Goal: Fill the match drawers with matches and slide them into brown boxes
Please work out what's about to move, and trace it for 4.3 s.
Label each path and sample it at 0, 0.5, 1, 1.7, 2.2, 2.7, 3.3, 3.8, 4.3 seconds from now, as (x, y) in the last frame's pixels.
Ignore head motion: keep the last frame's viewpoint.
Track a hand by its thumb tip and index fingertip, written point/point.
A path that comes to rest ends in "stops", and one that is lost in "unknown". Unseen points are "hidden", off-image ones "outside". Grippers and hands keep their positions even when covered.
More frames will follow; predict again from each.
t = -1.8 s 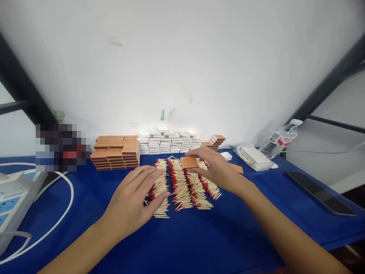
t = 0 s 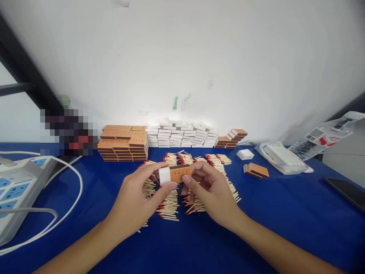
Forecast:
brown matchbox sleeve: (180, 174) (181, 174) (179, 178) (201, 152) (200, 153) (202, 153) (205, 151) (204, 152) (203, 153)
white match drawer: (165, 177) (165, 176) (164, 180) (185, 207) (190, 242) stops
bunch of red-tipped matches: hidden hidden (165, 180) (185, 207) (190, 242) stops
left hand: (174, 182)/(169, 166) (173, 179)/(171, 168) (173, 187)/(170, 165) (190, 219)/(190, 196) (192, 244)/(194, 224) (157, 174)/(159, 178) (154, 175)/(156, 182) (152, 165)/(146, 167) unknown
right hand: (185, 178)/(186, 177) (187, 179)/(187, 177) (185, 172)/(188, 180) (207, 148)/(208, 157) (204, 150)/(207, 158) (208, 148)/(210, 158) stops

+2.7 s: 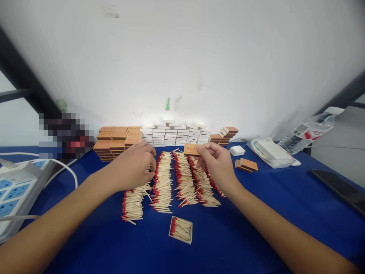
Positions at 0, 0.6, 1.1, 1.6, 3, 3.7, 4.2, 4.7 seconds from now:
left hand: (152, 171)/(154, 175) (149, 172)/(151, 179) (146, 163)/(141, 165) unknown

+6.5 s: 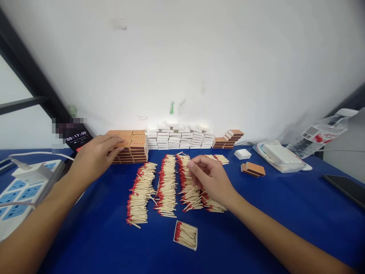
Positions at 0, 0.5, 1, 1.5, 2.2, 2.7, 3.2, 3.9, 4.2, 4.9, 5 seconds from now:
white match drawer: (186, 235) (186, 231) (186, 232) (186, 207) (177, 188) (176, 189) (235, 162) (228, 161) stops
bunch of red-tipped matches: (186, 235) (187, 230) (186, 232) (186, 207) (176, 189) (175, 190) hidden hidden hidden hidden hidden
left hand: (123, 146)/(124, 143) (150, 166)/(155, 160) (173, 204)/(174, 201) (183, 214)/(181, 205) (177, 193)/(174, 186) (179, 196)/(174, 187) (179, 198)/(178, 187) (177, 197)/(179, 187) stops
right hand: (187, 162)/(190, 172) (192, 271)/(201, 232) (187, 259)/(188, 224) (191, 217)/(185, 204) (185, 196)/(173, 187) (187, 194)/(174, 187) (237, 163)/(231, 161) (231, 163)/(224, 155) (232, 164)/(229, 157) (233, 165)/(222, 157) (233, 165)/(222, 158)

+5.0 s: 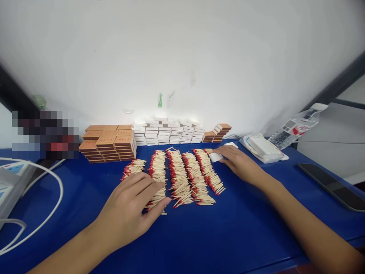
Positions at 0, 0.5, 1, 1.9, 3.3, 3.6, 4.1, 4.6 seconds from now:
white match drawer: (216, 157) (221, 151) (219, 154) (166, 177) (185, 116) (185, 117) (197, 122) (197, 122)
left hand: (165, 197)/(168, 187) (165, 197)/(168, 187) (165, 196)/(168, 183) (156, 189)/(168, 184) (160, 197)/(170, 189) (159, 196)/(170, 188) (162, 201)/(173, 194) (165, 201)/(175, 197)
right hand: (221, 159)/(211, 153) (227, 155)/(219, 146) (219, 162)/(216, 150) (175, 186)/(168, 189) (183, 117)/(181, 121) (183, 116)/(181, 121) (223, 136)/(228, 142) (233, 156)/(230, 156)

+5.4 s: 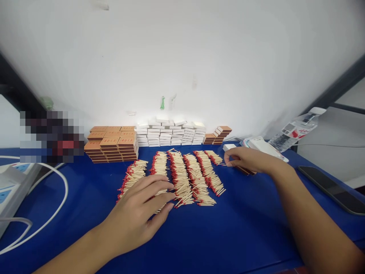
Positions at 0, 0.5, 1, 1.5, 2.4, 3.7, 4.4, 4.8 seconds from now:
brown matchbox sleeve: hidden hidden (248, 166) (191, 169) (168, 180) (172, 178) (212, 139) (161, 144)
white match drawer: hidden hidden (238, 165) (182, 170) (156, 183) (156, 184) (160, 172) (165, 189)
bunch of red-tipped matches: hidden hidden hidden hidden hidden (158, 184) (161, 173) (171, 188)
left hand: (167, 202)/(177, 200) (167, 204)/(177, 200) (169, 205)/(178, 202) (167, 192)/(167, 172) (161, 186)/(163, 172) (166, 190)/(162, 176) (160, 181)/(156, 169) (167, 194)/(168, 179)
right hand: (230, 163)/(230, 166) (223, 160)/(224, 162) (247, 173)/(250, 168) (193, 175)/(187, 164) (176, 185)/(179, 180) (182, 179)/(184, 184) (217, 136)/(218, 145) (165, 144)/(169, 151)

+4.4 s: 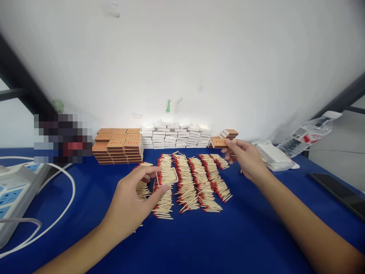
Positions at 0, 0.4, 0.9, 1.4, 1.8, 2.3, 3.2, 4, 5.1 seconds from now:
brown matchbox sleeve: (219, 142) (169, 147) (92, 144) (94, 147) (93, 146) (99, 141) stops
white match drawer: (167, 177) (177, 192) (170, 198) (170, 196) (169, 196) (170, 186) (234, 166) (227, 167) (239, 172)
bunch of red-tipped matches: (167, 177) (178, 191) (179, 195) (176, 195) (175, 194) (173, 183) hidden hidden (228, 169)
left hand: (166, 184)/(161, 172) (173, 198)/(174, 183) (172, 203)/(173, 187) (172, 201)/(174, 184) (169, 198)/(172, 182) (167, 192)/(165, 180) (173, 192)/(172, 181) (167, 189)/(169, 182) (168, 190)/(171, 183)
right hand: (223, 140)/(225, 149) (171, 147)/(175, 154) (91, 137)/(99, 141) (89, 144)/(99, 142) (94, 146)/(97, 141) (116, 142)/(124, 145) (237, 171)/(227, 167) (235, 169)/(226, 161) (242, 181)/(233, 167)

